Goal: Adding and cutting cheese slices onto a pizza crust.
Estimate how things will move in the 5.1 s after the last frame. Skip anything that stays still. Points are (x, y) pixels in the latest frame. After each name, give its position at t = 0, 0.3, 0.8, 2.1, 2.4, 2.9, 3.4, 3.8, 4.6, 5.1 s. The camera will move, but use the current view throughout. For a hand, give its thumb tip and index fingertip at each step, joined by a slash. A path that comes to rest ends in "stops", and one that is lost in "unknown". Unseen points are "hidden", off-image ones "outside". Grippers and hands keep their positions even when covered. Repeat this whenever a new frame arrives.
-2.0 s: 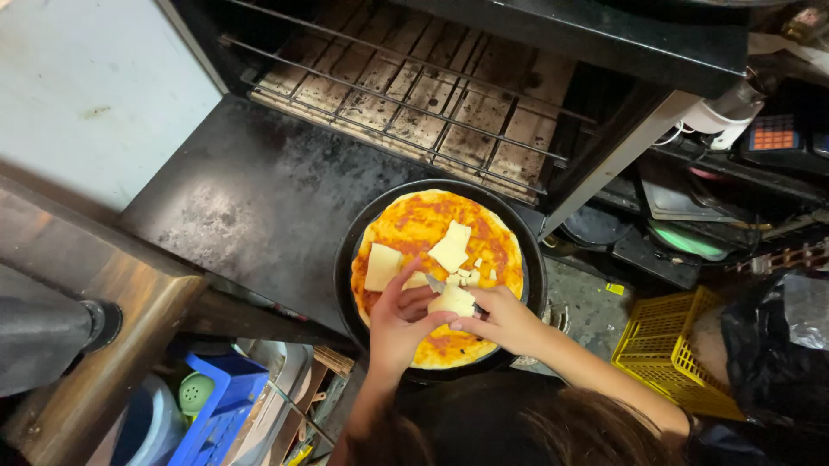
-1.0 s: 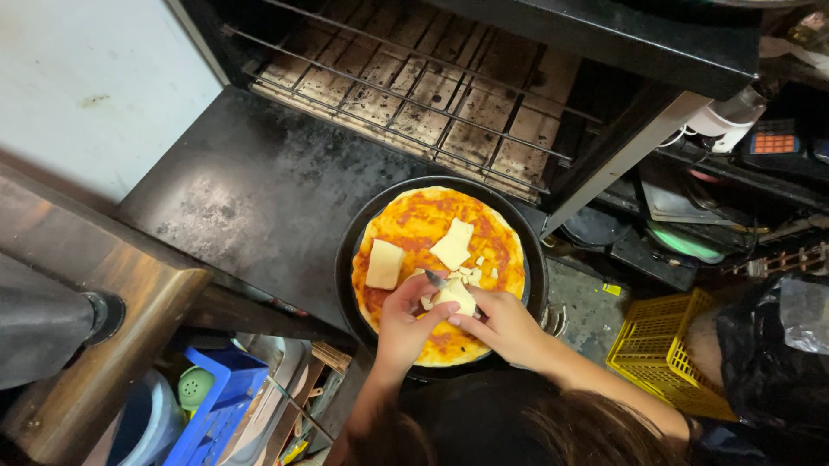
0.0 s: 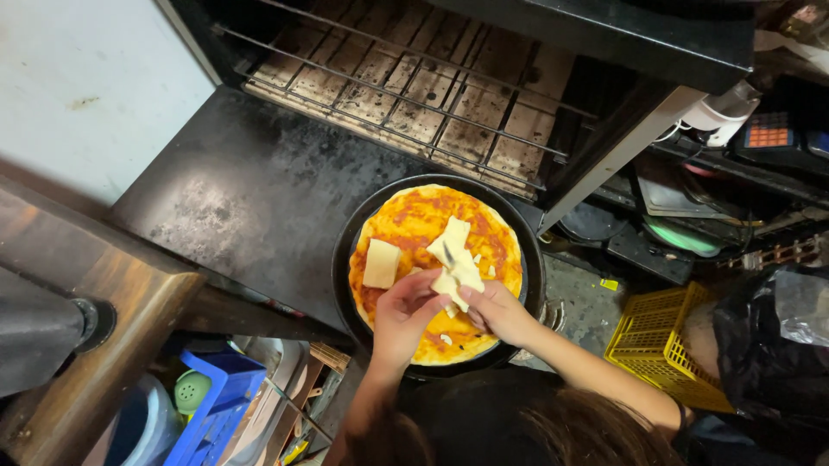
small black-handled knife: (457, 274) (468, 277) (454, 295) (443, 282) (459, 264) (443, 265) (445, 281) (447, 282) (441, 300) (462, 266)
pale yellow cheese slice: (456, 282) (454, 279) (452, 293) (446, 279) (444, 270) (430, 278) (427, 282) (424, 287) (437, 312) (441, 295)
left hand: (457, 301)/(442, 271) (450, 301)/(432, 268) (445, 310)/(435, 283) (437, 285)/(421, 276) (404, 273)/(403, 271) (402, 270)/(409, 256) (438, 291)/(407, 254) (441, 291)/(410, 252) (462, 328)/(427, 257) (440, 305)/(431, 275)
right hand: (464, 283)/(487, 320) (447, 302)/(478, 310) (447, 315)/(465, 321) (441, 299)/(469, 318) (448, 302)/(470, 295) (441, 307)/(446, 255) (453, 292)/(438, 273) (450, 299)/(446, 281) (440, 329)/(431, 303) (455, 291)/(451, 273)

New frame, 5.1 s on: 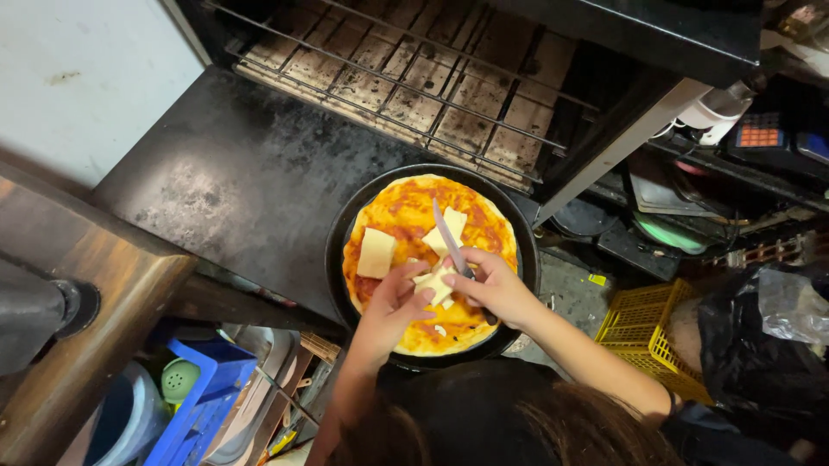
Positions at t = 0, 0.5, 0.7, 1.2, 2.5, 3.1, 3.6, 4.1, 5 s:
small black-handled knife: (457, 255) (461, 255) (472, 250) (452, 260) (433, 264) (435, 256) (448, 258) (462, 261) (440, 276)
pale yellow cheese slice: (435, 283) (438, 282) (433, 278) (443, 281) (444, 279) (433, 270) (426, 271) (410, 270) (438, 288)
left hand: (434, 294)/(425, 264) (429, 287)/(431, 272) (425, 290)/(421, 272) (442, 295)/(436, 275) (427, 292)/(421, 278) (393, 281)/(386, 266) (418, 288)/(413, 274) (407, 282)/(398, 268) (428, 290)/(425, 274)
right hand: (450, 280)/(446, 261) (446, 288)/(443, 268) (449, 295)/(463, 274) (445, 286)/(450, 299) (431, 296)/(443, 293) (445, 275)/(455, 267) (453, 267)/(454, 270) (448, 279)/(456, 278) (430, 314)/(445, 296)

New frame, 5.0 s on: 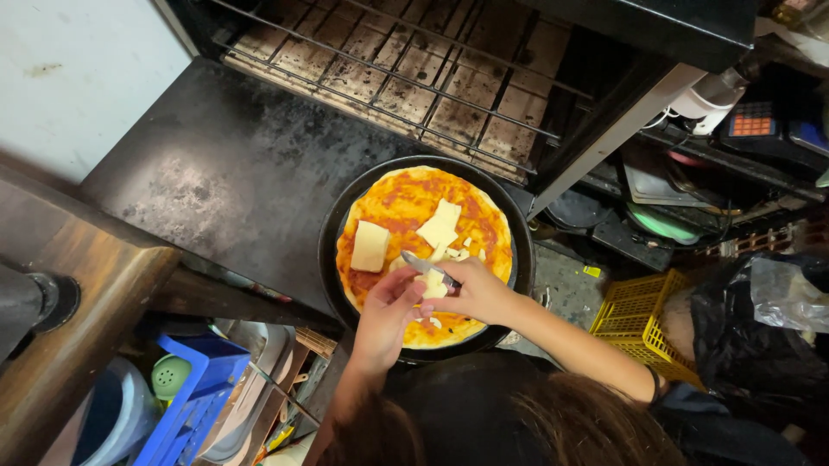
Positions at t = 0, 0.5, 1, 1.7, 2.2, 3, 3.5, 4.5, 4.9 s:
small black-handled knife: (434, 272) (427, 274) (446, 260) (433, 273) (428, 274) (459, 253) (463, 256) (444, 262) (436, 269)
pale yellow cheese slice: (433, 285) (434, 274) (433, 267) (439, 274) (438, 274) (445, 279) (445, 279) hidden hidden
pale yellow cheese slice: (398, 264) (398, 264) (398, 264) (398, 264) (398, 264) (398, 264) (402, 260) (425, 272) (428, 277)
left hand: (423, 286)/(420, 270) (414, 285)/(409, 277) (417, 279)/(410, 264) (427, 286)/(422, 282) (425, 286)/(420, 283) (407, 277)/(399, 261) (404, 268)/(394, 256) (416, 285)/(411, 265) (422, 291)/(421, 269)
right hand: (424, 310)/(439, 292) (429, 287)/(457, 295) (427, 302)/(463, 285) (428, 295)/(450, 301) (434, 290)/(455, 306) (467, 274)/(465, 265) (461, 277)/(449, 245) (430, 299)/(451, 289) (425, 288)/(438, 299)

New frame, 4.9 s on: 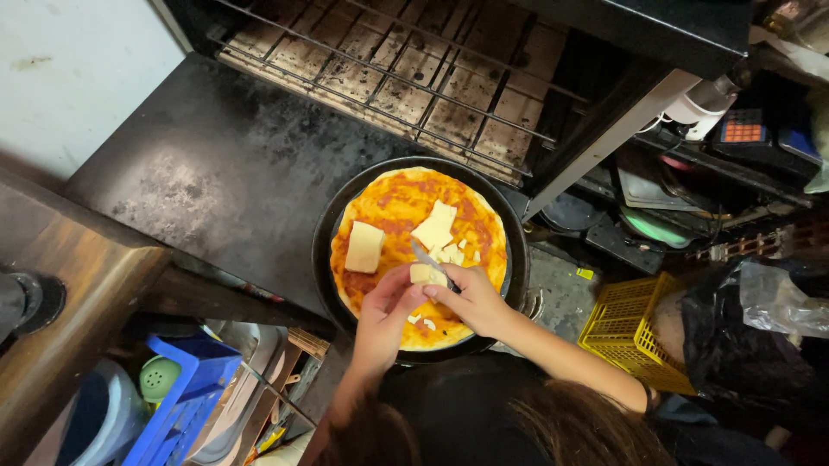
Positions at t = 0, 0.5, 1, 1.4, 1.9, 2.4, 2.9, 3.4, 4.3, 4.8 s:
small black-handled knife: (435, 268) (432, 277) (421, 267) (433, 244) (422, 248) (445, 251) (456, 259) (447, 270) (437, 279) (444, 262)
pale yellow cheese slice: (427, 276) (427, 282) (430, 275) (422, 261) (413, 259) (424, 262) (438, 275) (435, 275) (437, 288) (430, 275)
left hand: (421, 290)/(420, 268) (441, 292)/(425, 266) (436, 279)/(416, 266) (408, 268)/(398, 244) (403, 262)/(380, 240) (439, 280)/(413, 241) (423, 293)/(410, 250) (436, 291)/(417, 259) (431, 307)/(427, 283) (420, 295)/(404, 266)
right hand: (424, 287)/(437, 299) (430, 293)/(450, 310) (428, 294)/(448, 311) (434, 268)/(438, 283) (438, 261)/(441, 289) (436, 280)/(449, 281) (450, 295)/(449, 280) (440, 281)/(455, 299) (431, 301)/(452, 305) (433, 284)/(456, 294)

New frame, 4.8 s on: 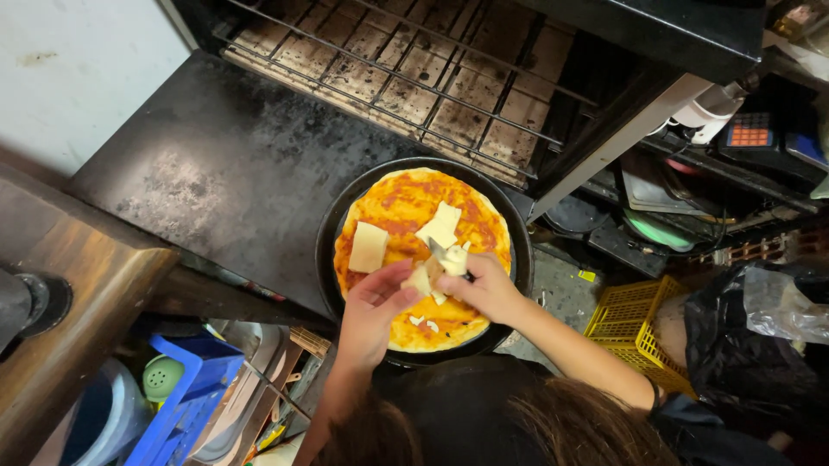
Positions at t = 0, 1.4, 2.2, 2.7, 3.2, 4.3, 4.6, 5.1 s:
small black-handled knife: (448, 259) (442, 248) (425, 264) (441, 246) (489, 235) (458, 243) (462, 242) (447, 238)
pale yellow cheese slice: (434, 272) (433, 266) (427, 277) (431, 268) (452, 267) hidden hidden hidden
pale yellow cheese slice: (435, 233) (435, 233) (435, 233) (435, 233) (441, 225) (450, 256) stops
left hand: (423, 292)/(408, 262) (403, 276)/(399, 263) (412, 275)/(409, 265) (406, 273)/(420, 253) (443, 237)/(430, 218) (443, 269)/(437, 254) (435, 253)/(432, 243) (433, 260)/(432, 248)
right hand: (437, 281)/(460, 291) (446, 263)/(453, 289) (424, 282)/(435, 279) (450, 272)/(449, 242) (471, 267)/(498, 257) (454, 259)/(462, 283) (457, 256)/(462, 274) (441, 258)/(442, 272)

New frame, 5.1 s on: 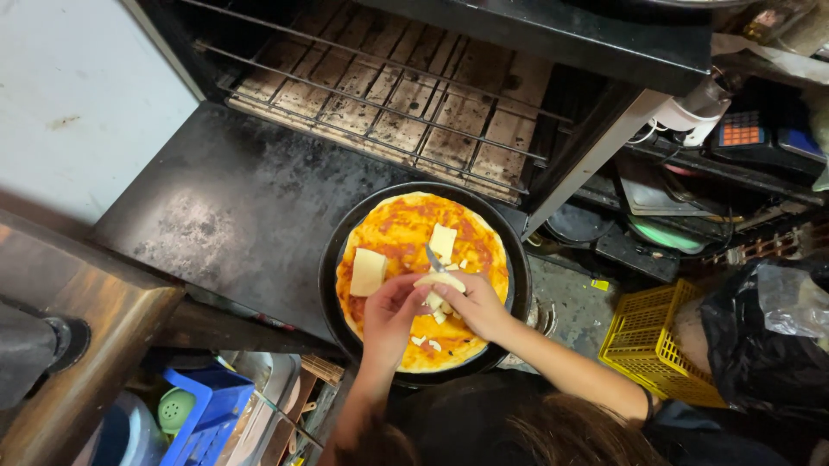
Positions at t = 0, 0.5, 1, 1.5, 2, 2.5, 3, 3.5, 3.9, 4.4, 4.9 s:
small black-handled knife: (438, 265) (446, 261) (425, 270) (446, 247) (423, 258) (426, 259) (451, 268) (442, 273) (448, 276) (439, 283) (451, 265)
pale yellow cheese slice: (440, 281) (431, 280) (435, 283) (431, 266) (422, 279) (431, 284) (427, 296) (431, 302) (435, 299) (430, 297) (430, 278)
left hand: (427, 287)/(425, 275) (415, 282)/(412, 270) (423, 284)/(416, 276) (388, 274)/(386, 274) (400, 273)/(410, 274) (450, 305)/(430, 271) (437, 312)/(418, 278) (435, 320)/(426, 295) (439, 314)/(430, 298) (437, 315)/(419, 294) (418, 298)/(406, 275)
right hand: (433, 284)/(435, 299) (427, 292)/(440, 286) (423, 292)/(430, 299) (434, 272)/(448, 275) (421, 307)/(437, 246) (433, 310)/(439, 253) (443, 314)/(461, 295) (434, 326)/(459, 296) (435, 320)/(454, 300) (437, 303)/(453, 310) (441, 285)/(460, 293)

